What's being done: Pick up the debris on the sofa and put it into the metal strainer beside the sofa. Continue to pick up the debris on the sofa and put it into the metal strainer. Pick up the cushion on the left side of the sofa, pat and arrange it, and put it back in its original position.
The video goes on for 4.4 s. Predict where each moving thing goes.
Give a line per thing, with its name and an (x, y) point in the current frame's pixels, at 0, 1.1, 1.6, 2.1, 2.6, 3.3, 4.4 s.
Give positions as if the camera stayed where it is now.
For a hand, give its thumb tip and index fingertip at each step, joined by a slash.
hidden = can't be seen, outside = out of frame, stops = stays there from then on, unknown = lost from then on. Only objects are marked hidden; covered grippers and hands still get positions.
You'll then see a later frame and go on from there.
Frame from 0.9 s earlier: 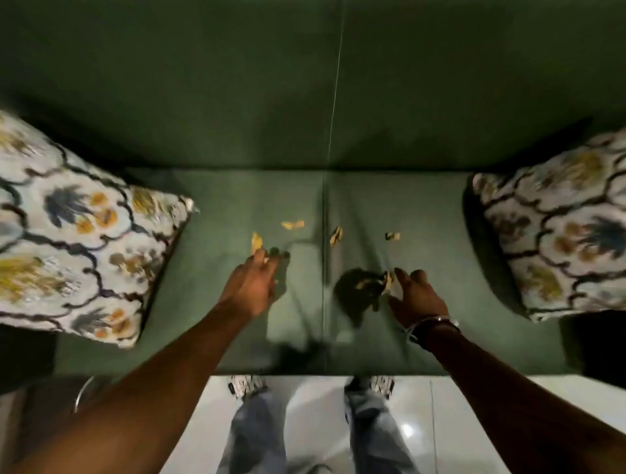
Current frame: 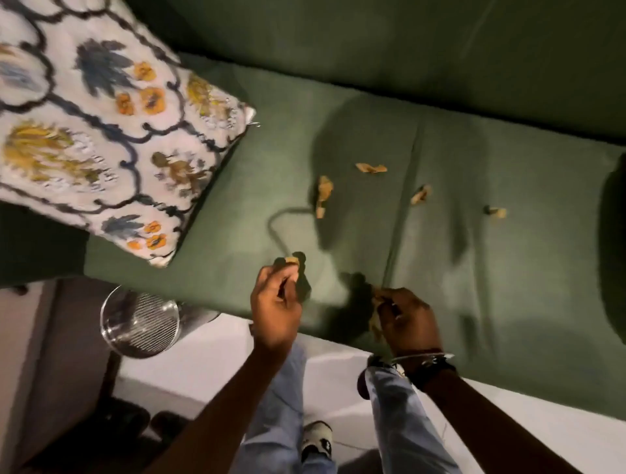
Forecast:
long yellow wrapper scrap: (324, 194) (324, 194) (373, 194) hidden hidden hidden hidden
twisted yellow wrapper scrap: (371, 168) (371, 168) (371, 168) (366, 194) (248, 275) (256, 276) hidden
yellow and dark wrapper scrap: (421, 194) (421, 194) (451, 208) hidden hidden hidden hidden
small yellow and black wrapper scrap: (496, 211) (496, 211) (496, 211) (492, 217) (488, 222) (389, 244) hidden
white floral cushion: (108, 132) (108, 132) (108, 132) (108, 132) (108, 132) (108, 132) (96, 119)
left hand: (289, 277)/(298, 269) (312, 214)/(291, 194) (369, 198)/(368, 195) (359, 199)/(359, 202) (248, 276)/(240, 285) (258, 272)/(246, 283) (50, 179)/(29, 179)
right hand: (381, 303)/(373, 296) (379, 210)/(408, 185) (458, 206)/(463, 193) (497, 216)/(494, 225) (494, 230)/(492, 219) (399, 239)/(389, 245) (139, 62)/(183, 42)

